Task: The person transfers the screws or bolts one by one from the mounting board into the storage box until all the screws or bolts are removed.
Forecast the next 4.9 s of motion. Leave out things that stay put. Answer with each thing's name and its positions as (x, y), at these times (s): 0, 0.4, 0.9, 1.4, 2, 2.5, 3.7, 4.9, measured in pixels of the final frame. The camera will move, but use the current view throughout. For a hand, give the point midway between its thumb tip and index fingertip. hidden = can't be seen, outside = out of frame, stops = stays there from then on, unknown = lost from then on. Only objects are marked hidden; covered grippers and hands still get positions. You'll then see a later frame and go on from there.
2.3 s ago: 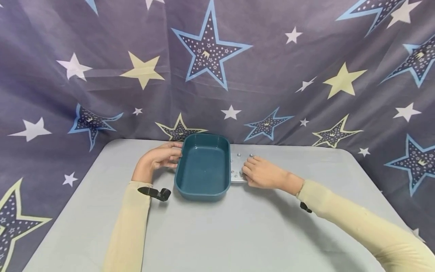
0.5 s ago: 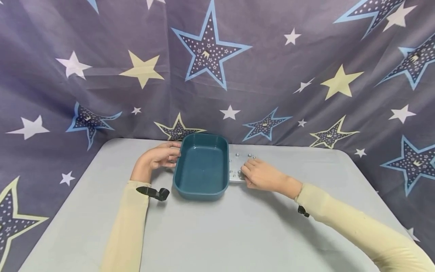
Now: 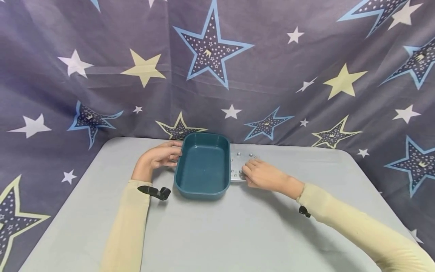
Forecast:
small silver screw: (244, 176) (244, 175) (244, 175) (245, 175) (244, 173) (233, 157) (204, 140) (195, 154)
right hand: (241, 174) (242, 175) (243, 175) (241, 174) (241, 170) (229, 153) (198, 138) (191, 151)

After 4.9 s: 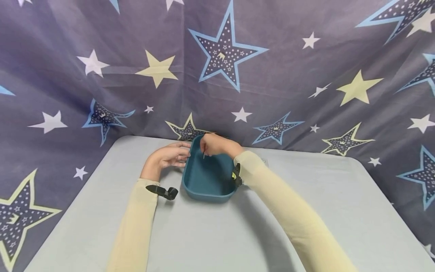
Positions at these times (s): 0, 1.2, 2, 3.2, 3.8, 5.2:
small silver screw: (204, 155) (198, 167) stops
right hand: (200, 153) (193, 163) (192, 164) (201, 147) (228, 160) (238, 178)

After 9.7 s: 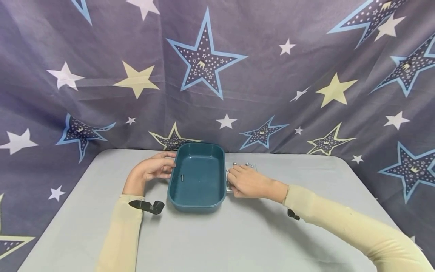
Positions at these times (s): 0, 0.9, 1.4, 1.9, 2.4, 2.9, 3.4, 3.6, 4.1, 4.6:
right hand: (228, 184) (228, 183) (227, 183) (228, 182) (229, 181) (229, 180) (230, 178) (230, 178) (232, 175) (233, 170)

